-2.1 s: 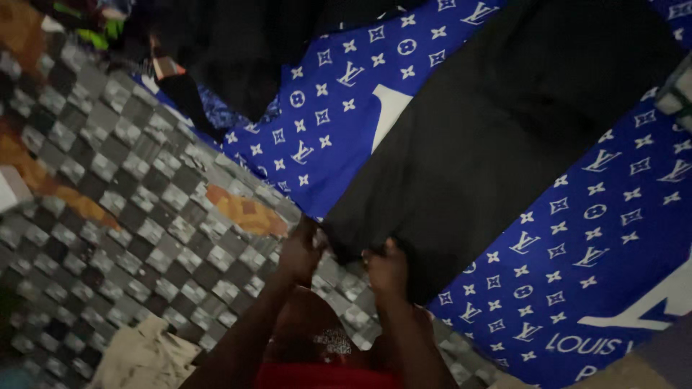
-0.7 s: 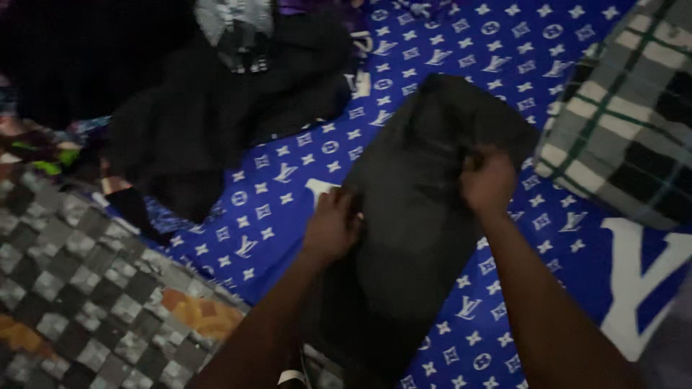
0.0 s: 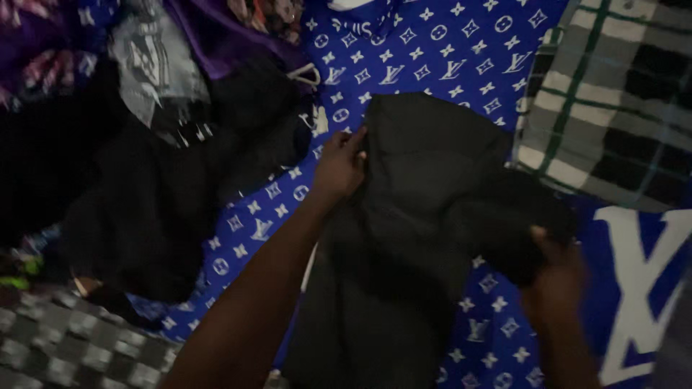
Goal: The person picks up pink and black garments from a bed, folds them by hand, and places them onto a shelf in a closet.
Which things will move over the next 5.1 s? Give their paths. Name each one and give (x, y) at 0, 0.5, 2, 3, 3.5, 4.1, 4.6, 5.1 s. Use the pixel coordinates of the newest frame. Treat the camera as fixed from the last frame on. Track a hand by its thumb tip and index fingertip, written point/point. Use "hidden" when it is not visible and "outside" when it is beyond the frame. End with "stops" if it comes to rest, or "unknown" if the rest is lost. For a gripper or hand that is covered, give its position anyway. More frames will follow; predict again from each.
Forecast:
black trousers: (405, 238) (396, 229) (379, 240) (356, 374) outside (314, 384) (364, 283) (370, 284)
left hand: (359, 159)/(362, 132) (361, 118)/(355, 115) (321, 215)/(316, 195) outside outside outside (303, 279)/(288, 249) (300, 285)/(290, 276)
right hand: (529, 257)/(539, 232) (472, 273)/(481, 281) (398, 299)/(410, 288) outside outside outside (439, 311)/(443, 300) (432, 338)/(442, 336)

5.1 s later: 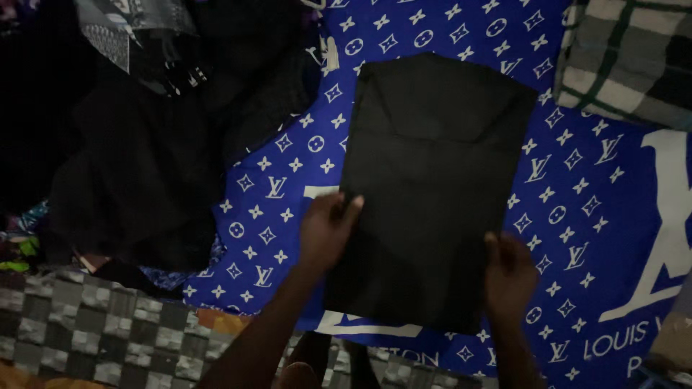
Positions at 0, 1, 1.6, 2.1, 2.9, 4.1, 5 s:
black trousers: (425, 194) (416, 190) (409, 245) (394, 270) (390, 246) (398, 228) (420, 202)
left hand: (360, 199)/(342, 196) (342, 273)/(322, 269) (312, 350)/(306, 347) (297, 357)/(296, 357) (307, 339)/(293, 336) (296, 254)/(306, 265) (374, 215)/(354, 185)
right hand: (488, 239)/(495, 238) (457, 294)/(482, 285) (463, 369)/(468, 381) (456, 373)/(457, 378) (448, 360)/(448, 365) (517, 284)/(494, 274) (454, 237)/(474, 209)

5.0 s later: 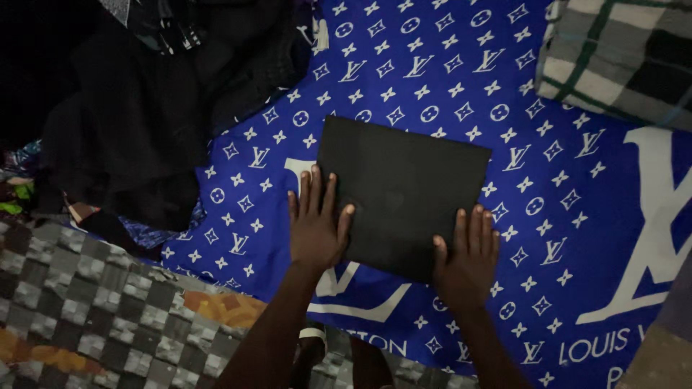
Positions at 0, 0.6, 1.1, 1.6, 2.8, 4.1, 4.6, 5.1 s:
black trousers: (398, 198) (383, 222) outside hidden hidden hidden hidden hidden
left hand: (349, 207)/(332, 174) (313, 220)/(302, 199) unknown

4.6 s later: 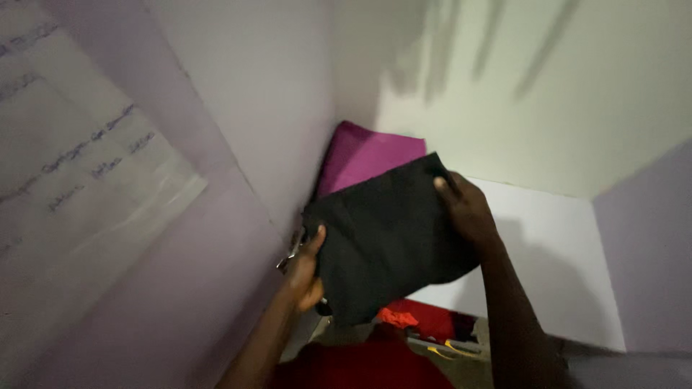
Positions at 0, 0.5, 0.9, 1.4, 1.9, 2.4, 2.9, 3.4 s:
black trousers: (389, 238) (380, 142) (361, 141) (365, 134) (360, 144) (359, 136) (352, 138) (352, 138)
left hand: (320, 224)/(336, 232) (346, 157)/(348, 165) (349, 149)/(340, 161) (355, 155)/(337, 171) (386, 141)/(337, 139) (389, 144)/(340, 138) (370, 167)/(329, 166) (286, 269)/(282, 263)
right hand: (436, 180)/(435, 177) (370, 76)/(368, 81) (341, 100)/(338, 101) (341, 93)/(337, 92) (343, 121)/(338, 115) (368, 126)/(358, 113) (367, 126)/(363, 112) (369, 160)/(358, 164)

